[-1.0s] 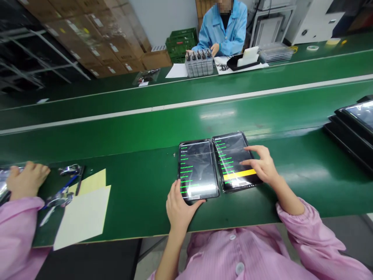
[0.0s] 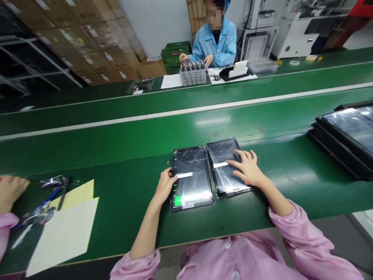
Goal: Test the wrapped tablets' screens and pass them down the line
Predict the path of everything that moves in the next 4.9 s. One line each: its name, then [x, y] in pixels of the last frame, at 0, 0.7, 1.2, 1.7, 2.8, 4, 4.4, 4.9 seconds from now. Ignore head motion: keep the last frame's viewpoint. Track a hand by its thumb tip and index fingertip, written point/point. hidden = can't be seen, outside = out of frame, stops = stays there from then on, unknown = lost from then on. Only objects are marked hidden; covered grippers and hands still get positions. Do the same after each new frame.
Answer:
left hand: [175, 175]/[172, 168] [197, 149]/[199, 139] [203, 162]/[207, 147] [198, 158]/[205, 149] [201, 143]/[205, 143] [205, 144]/[206, 146] [202, 143]/[204, 144] [196, 149]/[198, 147]
right hand: [231, 169]/[226, 159] [244, 137]/[235, 136] [239, 138]/[229, 143] [240, 139]/[230, 142] [239, 137]/[231, 137] [233, 126]/[229, 136] [228, 129]/[229, 136] [225, 141]/[229, 132]

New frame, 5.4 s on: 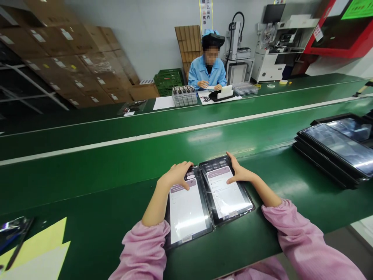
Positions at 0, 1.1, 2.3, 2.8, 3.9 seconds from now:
left hand: [186, 188]/[194, 167] [199, 190]/[204, 161] [195, 190]/[199, 181] [196, 190]/[199, 179] [197, 190]/[201, 176]
right hand: [225, 181]/[225, 151] [230, 176]/[232, 156] [235, 170]/[235, 168] stops

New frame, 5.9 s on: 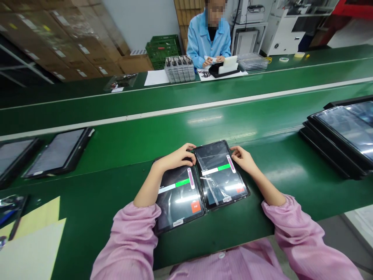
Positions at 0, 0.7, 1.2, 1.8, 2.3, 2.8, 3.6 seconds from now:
left hand: [195, 162]/[193, 165] [195, 164]/[192, 162] [185, 176]/[191, 162] [192, 173]/[192, 154] [197, 155]/[195, 158] [198, 154]/[195, 159] [189, 151]/[194, 148]
right hand: [233, 156]/[230, 151] [233, 156]/[230, 151] [219, 182]/[217, 181] [234, 147]/[230, 145] [232, 153]/[228, 148] [231, 152]/[229, 147] [227, 155]/[225, 157]

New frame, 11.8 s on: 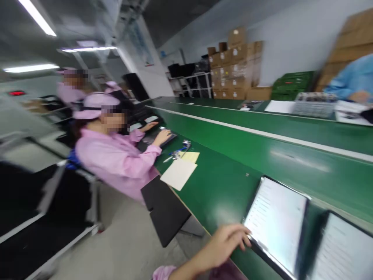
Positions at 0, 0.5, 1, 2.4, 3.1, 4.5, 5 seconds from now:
black tablet in plastic wrap: [277, 223] [286, 224] stops
left hand: [244, 234]/[253, 238] [257, 228]/[254, 209] [249, 223]/[251, 204] [262, 209]/[255, 186] [308, 229]/[322, 207] [303, 189]/[291, 188] [312, 197]/[313, 195]

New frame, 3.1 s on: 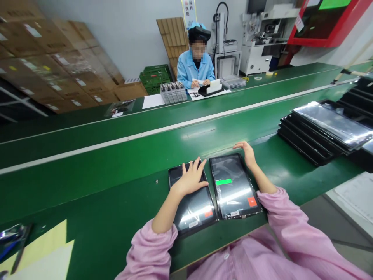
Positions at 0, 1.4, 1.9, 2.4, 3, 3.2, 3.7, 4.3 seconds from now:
left hand: [208, 181]/[207, 161] [190, 162]/[188, 165] [198, 162]/[201, 158] [197, 151]/[198, 163] [208, 161]/[210, 159] [209, 165]/[209, 160] [201, 162]/[202, 159] [194, 167]/[195, 158]
right hand: [246, 140]/[232, 148] [236, 151]/[233, 159] [244, 146]/[237, 154] [244, 144]/[237, 154] [239, 150]/[238, 158] [236, 151]/[236, 158] [239, 142]/[234, 150] [233, 155]/[232, 147]

